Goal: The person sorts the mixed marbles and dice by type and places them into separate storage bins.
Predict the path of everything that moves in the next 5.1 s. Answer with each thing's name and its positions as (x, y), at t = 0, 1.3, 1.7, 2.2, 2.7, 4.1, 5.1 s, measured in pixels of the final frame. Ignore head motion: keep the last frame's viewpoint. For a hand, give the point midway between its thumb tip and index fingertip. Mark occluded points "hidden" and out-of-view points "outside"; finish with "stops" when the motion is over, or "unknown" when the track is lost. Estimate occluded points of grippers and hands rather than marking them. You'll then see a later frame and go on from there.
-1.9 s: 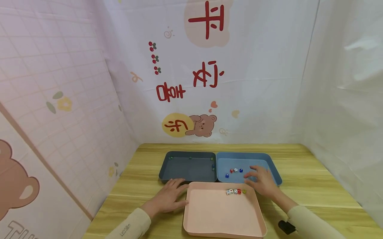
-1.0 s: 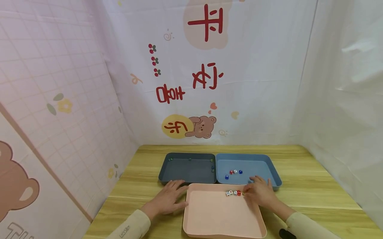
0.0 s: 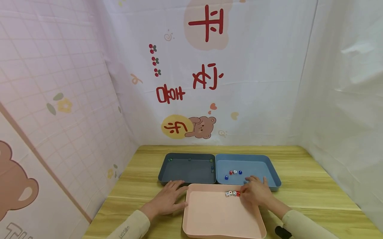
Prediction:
yellow-green glass marble: hidden (219, 164) (211, 163) (207, 162) stops
right hand: (244, 196) (222, 166) (214, 166) (210, 161) (225, 161) (232, 173) (242, 193)

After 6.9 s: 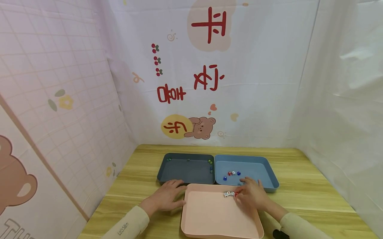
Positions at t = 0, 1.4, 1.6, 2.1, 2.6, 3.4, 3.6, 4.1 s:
red die: (236, 195) (248, 173) (248, 172) (244, 175) stops
right hand: (239, 197) (249, 177) (249, 176) (247, 170) (248, 172) (243, 178) (242, 180) (237, 189)

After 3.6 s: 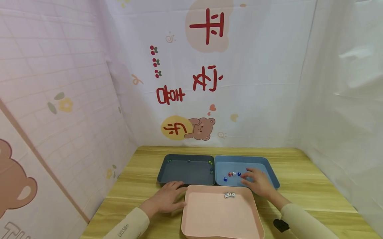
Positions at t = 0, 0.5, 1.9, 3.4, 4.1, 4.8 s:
white die: (233, 195) (233, 195) (233, 195) (240, 188) (248, 178) (252, 169)
right hand: (242, 180) (238, 189) (235, 198) (242, 191) (249, 181) (253, 172)

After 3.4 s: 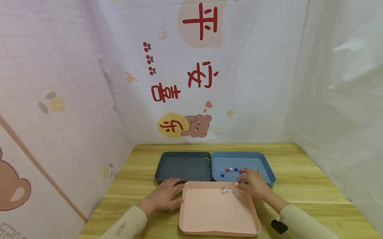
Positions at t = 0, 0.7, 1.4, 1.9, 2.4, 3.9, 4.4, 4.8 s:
white die: (236, 184) (244, 174) (248, 166) (245, 166) (241, 165) hidden (248, 164) (248, 164)
right hand: (238, 187) (246, 178) (249, 168) (246, 169) (243, 167) (234, 176) (229, 187) (227, 190)

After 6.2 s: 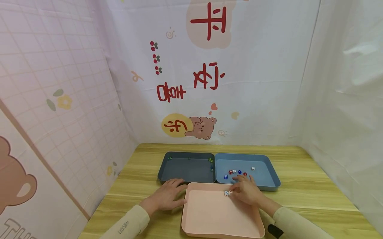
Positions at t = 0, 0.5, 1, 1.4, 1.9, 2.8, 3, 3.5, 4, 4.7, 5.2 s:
white die: (230, 193) (232, 186) (235, 180) (240, 176) (249, 172) (253, 176) stops
right hand: (233, 195) (234, 190) (237, 184) (240, 180) (250, 175) (254, 169) (251, 170) (242, 175) (233, 188) (228, 196) (227, 197)

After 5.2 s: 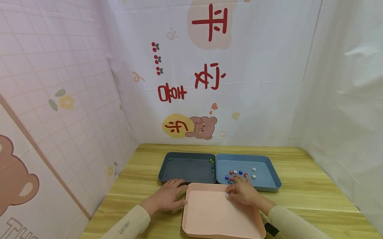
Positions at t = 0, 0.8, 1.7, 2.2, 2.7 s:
white die: (227, 195) (229, 187) (239, 176) (249, 167) (249, 172)
right hand: (228, 197) (230, 190) (239, 178) (249, 170) (253, 167)

